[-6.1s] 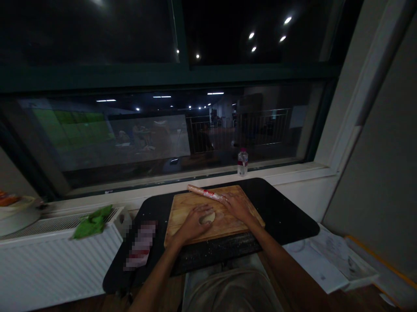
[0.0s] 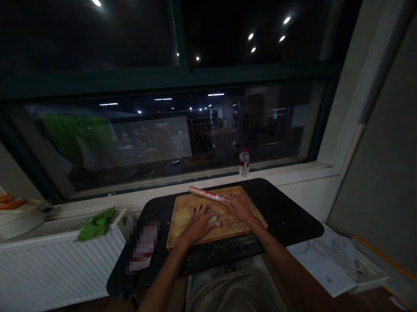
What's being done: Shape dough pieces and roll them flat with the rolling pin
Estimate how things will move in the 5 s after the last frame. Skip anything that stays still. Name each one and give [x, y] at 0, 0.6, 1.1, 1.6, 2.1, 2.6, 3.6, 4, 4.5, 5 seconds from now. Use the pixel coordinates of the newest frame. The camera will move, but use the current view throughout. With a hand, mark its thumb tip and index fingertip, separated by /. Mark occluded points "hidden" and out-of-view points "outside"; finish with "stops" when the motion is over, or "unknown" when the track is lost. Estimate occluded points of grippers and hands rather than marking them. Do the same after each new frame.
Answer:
wooden rolling pin with red and white label: [213, 197] [213, 197] [212, 196] [213, 196] [207, 203] [207, 209] [207, 212] [208, 214] [208, 221] [209, 223]
left hand: [218, 223]/[218, 216] [219, 219]/[219, 215] [223, 216]/[220, 215] [219, 215]/[219, 217] [196, 195]/[198, 194] [194, 205]/[196, 201] [194, 208]/[196, 199] [192, 214]/[196, 204] [191, 218]/[193, 212] [190, 218]/[192, 212]
right hand: [222, 199]/[220, 196] [222, 199]/[220, 197] [222, 200]/[220, 197] [222, 200]/[220, 198] [219, 204]/[216, 201] [218, 205]/[215, 204] [221, 202]/[219, 194] [223, 205]/[221, 203] [224, 212]/[223, 207] [224, 216]/[223, 209]

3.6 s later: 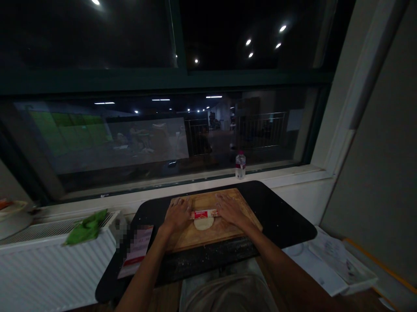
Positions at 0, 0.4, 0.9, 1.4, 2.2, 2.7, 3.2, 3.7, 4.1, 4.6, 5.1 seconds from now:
wooden rolling pin with red and white label: [203, 214] [204, 217] [204, 223] [204, 226] [203, 214] [202, 213] [203, 216] [203, 220] [205, 222] [204, 216] [204, 206]
left hand: [190, 210]/[192, 201] [188, 217]/[192, 206] [187, 220]/[189, 215] [186, 220]/[188, 215] [186, 210]/[186, 203] [185, 208]/[185, 203] [185, 215]/[187, 208] [185, 217]/[187, 210] [187, 220]/[188, 213] [187, 212]/[188, 206] [187, 219]/[190, 220]
right hand: [218, 204]/[216, 196] [219, 207]/[218, 205] [220, 214]/[219, 209] [220, 219]/[219, 211] [213, 199]/[211, 196] [212, 196]/[211, 195] [216, 204]/[216, 205] [217, 207]/[217, 208] [219, 212]/[218, 211] [216, 202]/[217, 204] [222, 197]/[224, 206]

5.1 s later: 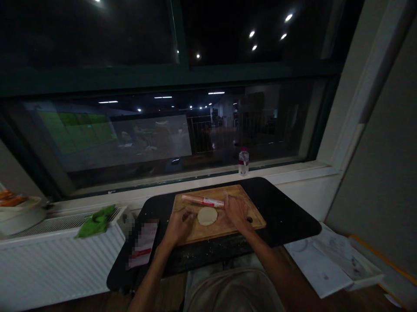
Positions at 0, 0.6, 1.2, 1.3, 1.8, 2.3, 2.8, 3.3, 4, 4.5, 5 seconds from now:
wooden rolling pin with red and white label: [207, 202] [206, 206] [206, 207] [206, 207] [206, 207] [206, 207] [206, 206] [206, 208] [208, 211] [207, 215] [209, 217]
left hand: [191, 214]/[193, 215] [195, 220]/[197, 220] [195, 221]/[198, 221] [196, 220]/[198, 221] [196, 219]/[198, 222] [198, 218]/[198, 222] [195, 225]/[200, 225] [191, 218]/[195, 221] [192, 209]/[194, 203] [190, 215]/[192, 207] [190, 217]/[193, 211]

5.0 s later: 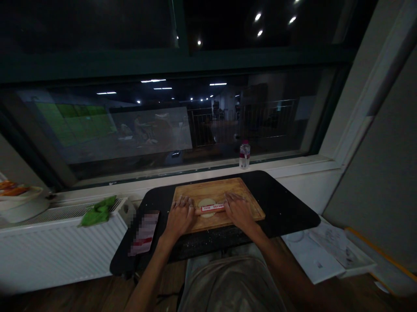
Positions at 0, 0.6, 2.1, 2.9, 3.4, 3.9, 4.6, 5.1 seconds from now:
wooden rolling pin with red and white label: [209, 209] [208, 206] [212, 204] [209, 204] [208, 201] [208, 197] [208, 202] [209, 204]
left hand: [190, 208]/[193, 202] [191, 204]/[193, 197] [203, 210]/[199, 202] [201, 209]/[203, 195] [198, 200]/[199, 190] unknown
right hand: [226, 201]/[225, 196] [219, 192]/[218, 190] [219, 188]/[214, 187] [224, 193]/[223, 193] [219, 195]/[217, 194] [216, 183]/[215, 185] [220, 189]/[218, 188] [224, 194]/[223, 194]

